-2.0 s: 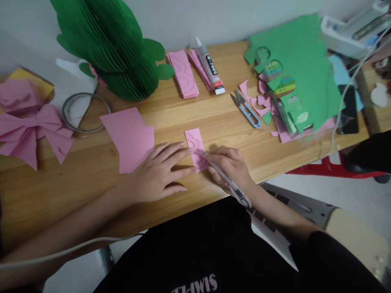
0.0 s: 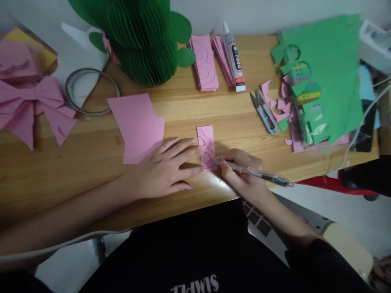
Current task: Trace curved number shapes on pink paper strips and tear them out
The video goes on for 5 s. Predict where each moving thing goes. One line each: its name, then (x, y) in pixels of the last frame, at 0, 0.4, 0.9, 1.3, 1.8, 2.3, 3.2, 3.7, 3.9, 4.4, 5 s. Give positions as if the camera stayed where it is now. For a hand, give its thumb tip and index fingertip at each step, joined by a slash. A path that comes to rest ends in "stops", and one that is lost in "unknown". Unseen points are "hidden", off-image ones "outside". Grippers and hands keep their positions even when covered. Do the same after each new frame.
clear gel pen: (252, 172) (253, 174) (245, 170) (246, 167) (240, 199) (242, 200) (241, 188) (249, 162) stops
left hand: (192, 185)/(201, 169) (193, 185)/(202, 169) (192, 184)/(203, 169) (193, 184)/(203, 169) (192, 184)/(202, 169) (192, 184)/(201, 170) (209, 193)/(209, 166) stops
right hand: (221, 162)/(217, 163) (221, 165)/(216, 165) (215, 166)/(210, 167) (219, 164)/(213, 163) (221, 184)/(217, 166) (221, 184)/(218, 165) (223, 175)/(215, 156) (226, 156)/(215, 149) stops

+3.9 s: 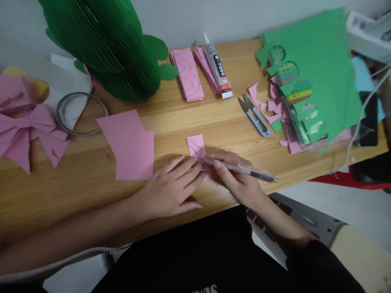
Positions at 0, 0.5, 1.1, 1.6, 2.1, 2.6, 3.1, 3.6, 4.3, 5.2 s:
clear gel pen: (238, 168) (239, 168) (239, 169) (247, 175) (249, 179) (249, 179) (251, 179) (250, 179) (250, 188) (246, 188)
left hand: (205, 204)/(204, 174) (204, 203)/(205, 174) (204, 202)/(203, 174) (204, 200)/(203, 174) (203, 200)/(205, 173) (202, 199)/(204, 174) (201, 200)/(202, 176) (201, 199)/(202, 175) (204, 197)/(204, 175) (203, 172)/(205, 175)
right hand: (214, 164)/(204, 159) (213, 163)/(201, 160) (214, 164)/(204, 161) (219, 167)/(210, 166) (221, 170)/(213, 167) (222, 172)/(214, 170) (222, 171)/(214, 170) (223, 171)/(213, 170) (226, 177)/(216, 162) (224, 174)/(216, 161)

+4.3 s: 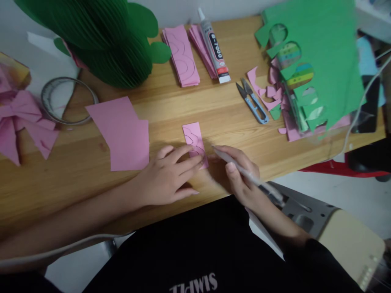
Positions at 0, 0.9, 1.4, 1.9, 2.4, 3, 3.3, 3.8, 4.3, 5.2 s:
clear gel pen: (247, 174) (244, 174) (244, 178) (244, 179) (245, 182) (244, 180) (245, 182) (246, 182) (247, 181) (245, 185)
left hand: (201, 185)/(201, 164) (200, 161)/(202, 164) (202, 163)/(202, 163) stops
right hand: (223, 165)/(213, 150) (221, 161)/(213, 149) (215, 163)/(214, 163) (214, 164)/(213, 163) (213, 167)/(212, 167) (212, 164)/(212, 163) (212, 166)/(211, 166) (212, 168)/(211, 167) (213, 167)/(212, 167) (209, 170)/(208, 170)

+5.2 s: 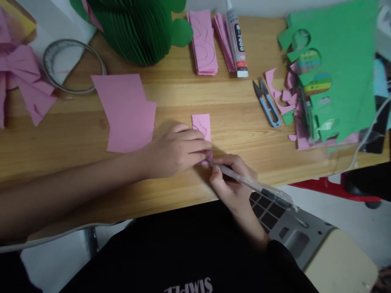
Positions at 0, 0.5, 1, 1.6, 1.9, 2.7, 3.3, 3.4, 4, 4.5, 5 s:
clear gel pen: (253, 185) (252, 184) (252, 182) (244, 181) (249, 183) (220, 197) (217, 194) (216, 198) (234, 183) (238, 157) outside
pink paper strip with traced curves: (203, 138) (203, 138) (203, 138) (203, 138) (203, 138) (203, 138) (203, 138) (203, 138) (202, 170) (206, 173) (223, 41)
pink 3-shaped paper template: (202, 137) (202, 138) (201, 138) (201, 138) (201, 138) (203, 151) (174, 169) (170, 175) stops
left hand: (207, 157)/(205, 159) (206, 155)/(205, 158) (205, 154)/(206, 159) (205, 153)/(206, 157) (205, 153)/(205, 160) (185, 169)/(196, 161) (175, 193)/(180, 174) (167, 195)/(171, 184) (190, 201)/(191, 190) (175, 189)/(181, 183) (149, 133)/(163, 133)
right hand: (214, 166)/(213, 165) (213, 166)/(212, 165) (212, 166)/(211, 164) (205, 168)/(204, 166) (211, 169)/(210, 166) (211, 180)/(204, 169) (210, 181)/(204, 168) (210, 185)/(204, 172) (219, 173)/(214, 161) (208, 157)/(211, 140) outside

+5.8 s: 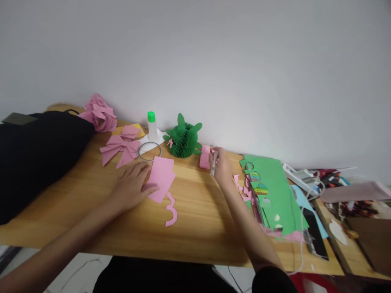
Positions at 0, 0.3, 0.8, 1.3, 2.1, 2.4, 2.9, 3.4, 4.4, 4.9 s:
clear gel pen: (214, 163) (200, 186) (183, 196) (229, 214) (290, 211) (282, 218) (285, 210) stops
plain pink paper sheet: (162, 173) (162, 173) (163, 165) (197, 193) (217, 184) (223, 167) (222, 168) (226, 175) (221, 196) (220, 196)
left hand: (156, 183)/(152, 171) (161, 170)/(152, 170) (163, 165)/(157, 171) (194, 187)/(187, 196) (224, 180)/(223, 176) (248, 188)/(243, 154) (234, 172)/(237, 162) (240, 177)/(243, 176) (234, 177)/(232, 182) (231, 174)/(228, 183)
right hand: (211, 154)/(211, 149) (198, 176)/(194, 169) (175, 190)/(174, 178) (221, 196)/(223, 188) (247, 177)/(272, 170) (241, 173)/(273, 167) (250, 172)/(268, 165) (247, 171)/(278, 169) (243, 175)/(273, 174) (245, 174)/(275, 174)

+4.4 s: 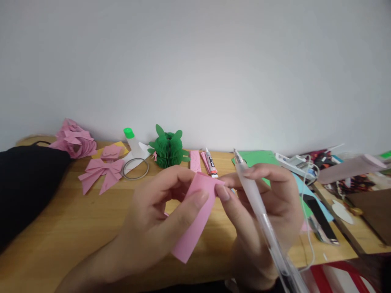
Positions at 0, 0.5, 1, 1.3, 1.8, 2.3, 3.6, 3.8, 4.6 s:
clear gel pen: (265, 224) (263, 221) (262, 222) (257, 222) (253, 225) (255, 225) (243, 225) (254, 224) (275, 224)
plain pink paper sheet: (197, 215) (195, 215) (196, 217) (194, 221) (197, 232) (197, 234) (185, 213) (187, 207) (201, 192)
left hand: (208, 189)/(208, 196) (206, 187)/(205, 196) (203, 185)/(206, 194) (196, 179)/(199, 192) (189, 177)/(198, 190) (189, 176)/(197, 191) (203, 189)/(196, 204) (199, 188)/(190, 203) (192, 177)/(193, 192)
right hand: (217, 186)/(248, 179) (218, 185)/(247, 181) (214, 191)/(248, 179) (212, 193)/(241, 181) (213, 190)/(237, 181) (213, 190)/(238, 181) (210, 193)/(223, 183) (217, 188)/(235, 178) (233, 182)/(260, 174)

